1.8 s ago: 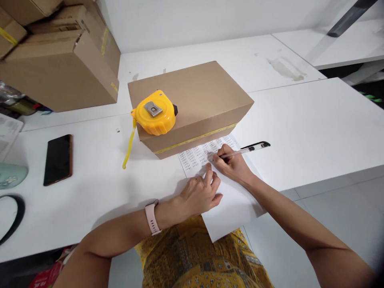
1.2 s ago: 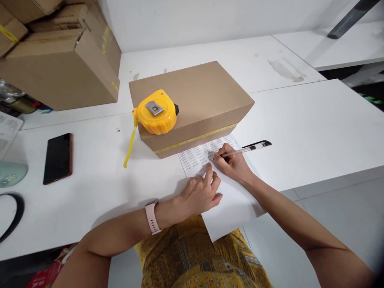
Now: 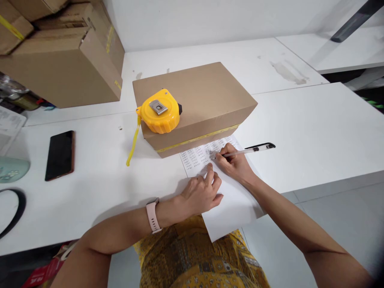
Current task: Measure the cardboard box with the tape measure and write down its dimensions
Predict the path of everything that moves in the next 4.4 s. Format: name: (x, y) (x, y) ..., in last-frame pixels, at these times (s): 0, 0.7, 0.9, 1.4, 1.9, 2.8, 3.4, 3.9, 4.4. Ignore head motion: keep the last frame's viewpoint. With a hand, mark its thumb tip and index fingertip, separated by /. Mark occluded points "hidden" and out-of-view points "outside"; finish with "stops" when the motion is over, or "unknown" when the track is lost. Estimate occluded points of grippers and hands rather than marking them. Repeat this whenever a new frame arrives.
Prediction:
clear pen with black cap: (247, 150) (245, 151) (250, 149) (246, 151) (246, 150) (248, 149) (247, 149) (294, 169) (331, 210)
left hand: (219, 194)/(214, 176) (219, 194)/(214, 176) (219, 194)/(214, 176) (219, 194)/(214, 175) (219, 194)/(214, 175) (219, 194)/(214, 175) (219, 194)/(214, 175) (216, 187)/(211, 180) (173, 123)/(159, 96)
right hand: (215, 155)/(223, 159) (216, 156)/(223, 159) (218, 155)/(225, 158) (216, 156)/(224, 159) (217, 155)/(224, 158) (219, 155)/(225, 158) (219, 155)/(226, 157) (261, 141)/(257, 138) (282, 141)/(271, 129)

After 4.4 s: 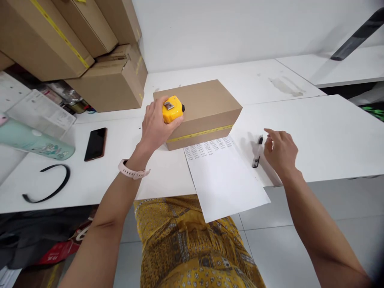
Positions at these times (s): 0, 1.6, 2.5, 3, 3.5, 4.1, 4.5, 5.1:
brown cardboard box with yellow tape: (199, 112) (199, 112) (199, 112) (199, 112) (199, 112) (197, 111) (194, 97) (193, 96)
yellow tape measure: (172, 110) (138, 111) (218, 174) (235, 155) (217, 164) (143, 134) (182, 146) (207, 168)
left hand: (179, 118)/(171, 100) (137, 100)/(143, 107) (232, 176)/(223, 157) (253, 145)/(237, 144) (235, 164)/(219, 150) (148, 128)/(149, 119) (194, 150)/(188, 133) (220, 174)/(212, 160)
right hand: (270, 139)/(262, 130) (217, 86)/(224, 90) (189, 70)/(197, 79) unknown

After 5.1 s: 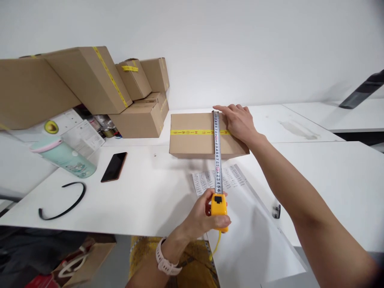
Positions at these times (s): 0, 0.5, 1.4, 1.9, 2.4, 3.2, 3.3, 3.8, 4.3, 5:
brown cardboard box with yellow tape: (208, 135) (208, 135) (204, 152) (204, 147) stops
yellow tape measure: (219, 210) (224, 212) (208, 255) outside (195, 243) (159, 199) stops
clear pen with black cap: (277, 210) (277, 210) (277, 210) (277, 210) (277, 210) (285, 198) (283, 196) (260, 178) (257, 179) (255, 179)
left hand: (234, 221)/(224, 201) (239, 228)/(226, 203) outside/(215, 238) outside/(215, 260) (200, 259)/(192, 222) (206, 211)/(209, 208) (234, 222)/(233, 211) (248, 222)/(236, 199) stops
right hand: (226, 113)/(214, 109) (224, 114)/(213, 112) (217, 145)/(220, 133) (280, 160)/(262, 165) (236, 209)/(234, 206) (273, 187)/(273, 181) (260, 184)/(264, 187) (232, 177)/(236, 182) (232, 183)/(239, 187) (231, 183)/(239, 188)

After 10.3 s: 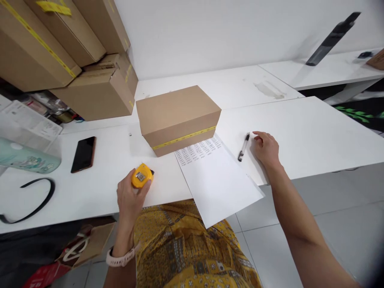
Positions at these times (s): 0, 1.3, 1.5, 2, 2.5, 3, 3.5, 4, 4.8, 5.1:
brown cardboard box with yellow tape: (178, 119) (178, 119) (178, 119) (178, 119) (178, 119) (178, 119) (178, 119) (178, 119) (175, 123) (179, 112)
yellow tape measure: (142, 176) (103, 123) (105, 127) (113, 120) (111, 122) (104, 120) (186, 162) (196, 146) (133, 165) (109, 134)
left hand: (148, 180)/(135, 170) (98, 116)/(105, 119) (103, 120)/(110, 121) (110, 113)/(120, 119) (107, 114)/(121, 119) (101, 113)/(112, 117) (193, 153)/(196, 150) (203, 131)/(201, 136) (139, 160)/(138, 154) (111, 126)/(121, 122)
right hand: (258, 142)/(251, 134) (224, 80)/(231, 86) (212, 91)/(214, 95) (197, 96)/(202, 101) (198, 98)/(205, 103) (202, 90)/(204, 96) (168, 86)/(172, 95) (163, 93)/(170, 98) (205, 100)/(202, 97) (195, 65)/(202, 87)

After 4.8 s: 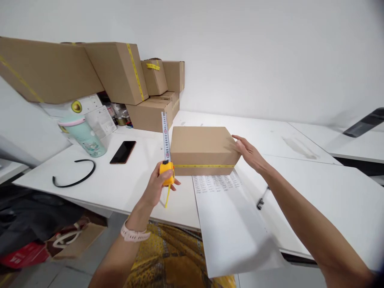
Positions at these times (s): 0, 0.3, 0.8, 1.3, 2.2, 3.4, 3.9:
brown cardboard box with yellow tape: (203, 150) (210, 142) (206, 138) (206, 138) (206, 139) (202, 147) (202, 147)
yellow tape measure: (167, 173) (165, 145) (213, 186) (212, 192) (213, 193) (213, 257) (191, 216)
left hand: (173, 170)/(171, 165) (170, 141)/(172, 139) (226, 193)/(217, 178) (223, 196)/(215, 184) (225, 204)/(215, 184) (215, 283)/(218, 230) (195, 227)/(186, 197)
right hand: (237, 141)/(233, 137) (234, 114)/(236, 130) (226, 113)/(224, 122) (223, 121)/(211, 118) (224, 121)/(211, 119) (287, 190)/(278, 192) (264, 190)/(269, 201)

